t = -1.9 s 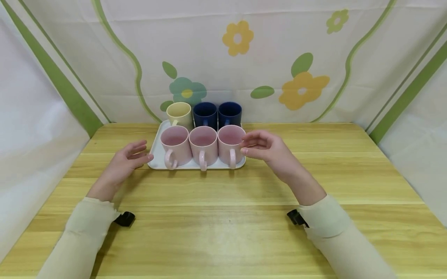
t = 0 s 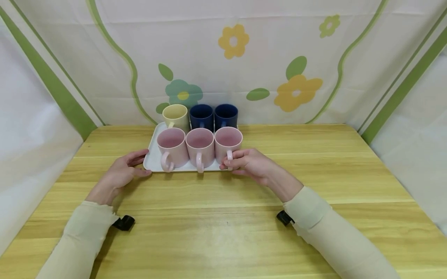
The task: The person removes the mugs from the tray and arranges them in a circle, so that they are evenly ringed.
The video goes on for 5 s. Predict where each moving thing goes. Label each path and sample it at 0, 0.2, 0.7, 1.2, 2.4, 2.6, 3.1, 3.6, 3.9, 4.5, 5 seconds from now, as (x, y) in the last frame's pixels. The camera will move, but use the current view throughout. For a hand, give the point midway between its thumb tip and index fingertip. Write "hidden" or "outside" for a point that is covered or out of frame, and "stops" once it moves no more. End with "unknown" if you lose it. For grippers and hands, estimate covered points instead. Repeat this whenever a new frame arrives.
pink mug: (228, 145) (229, 146) (229, 147) (228, 147) (254, 134) (258, 133) (266, 130) (273, 128) (276, 127) (277, 126) (282, 125)
right hand: (223, 164) (225, 162) (228, 161) (231, 159) (262, 145) (268, 143) (278, 138) (287, 130) (291, 128) (293, 127) (299, 124)

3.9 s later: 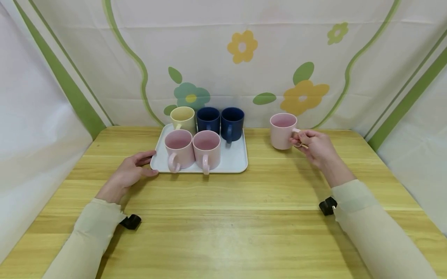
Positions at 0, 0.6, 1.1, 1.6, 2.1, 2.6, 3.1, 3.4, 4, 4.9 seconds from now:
right hand: (297, 132) (299, 131) (305, 128) (308, 127) (307, 126) (312, 119) (293, 112) (267, 120) (232, 146) (209, 165)

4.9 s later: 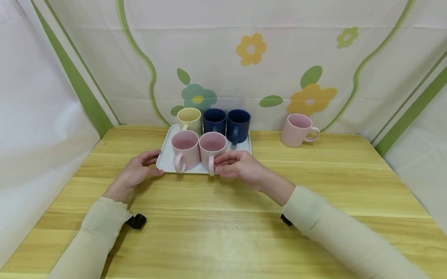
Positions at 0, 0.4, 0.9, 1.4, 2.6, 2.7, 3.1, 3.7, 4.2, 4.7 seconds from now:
pink mug: (213, 150) (213, 150) (213, 150) (216, 149) (235, 145) (237, 145) (246, 145) (264, 146) (281, 147) (300, 147)
right hand: (215, 167) (207, 173) (203, 168) (211, 163) (241, 159) (244, 159) (257, 161) (276, 160) (295, 161) (315, 159)

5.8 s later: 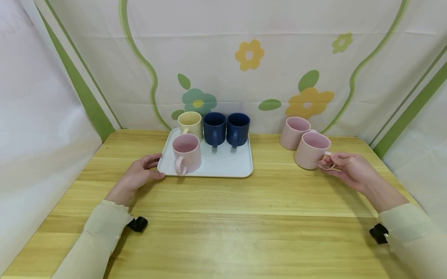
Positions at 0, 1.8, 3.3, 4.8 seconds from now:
right hand: (330, 160) (341, 146) (276, 141) (213, 153)

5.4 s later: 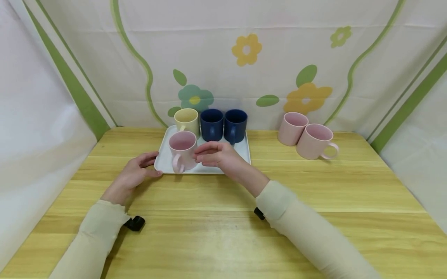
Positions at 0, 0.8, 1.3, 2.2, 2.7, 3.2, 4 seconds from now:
pink mug: (184, 150) (184, 150) (184, 149) (186, 150) (194, 150) (216, 143) (242, 144)
right hand: (195, 154) (177, 165) (164, 168) (184, 162) (198, 161) (221, 157) (251, 160)

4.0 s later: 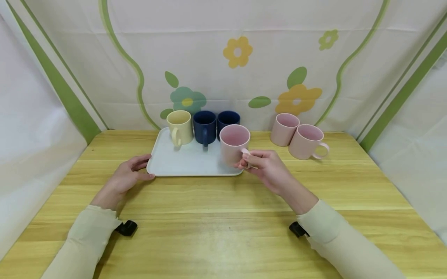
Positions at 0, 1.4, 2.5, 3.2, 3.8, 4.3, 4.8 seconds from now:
pink mug: (235, 145) (267, 141) (266, 139) (267, 136) stops
right hand: (244, 160) (267, 146) (253, 144) (254, 141) (254, 141) (258, 141) (254, 133)

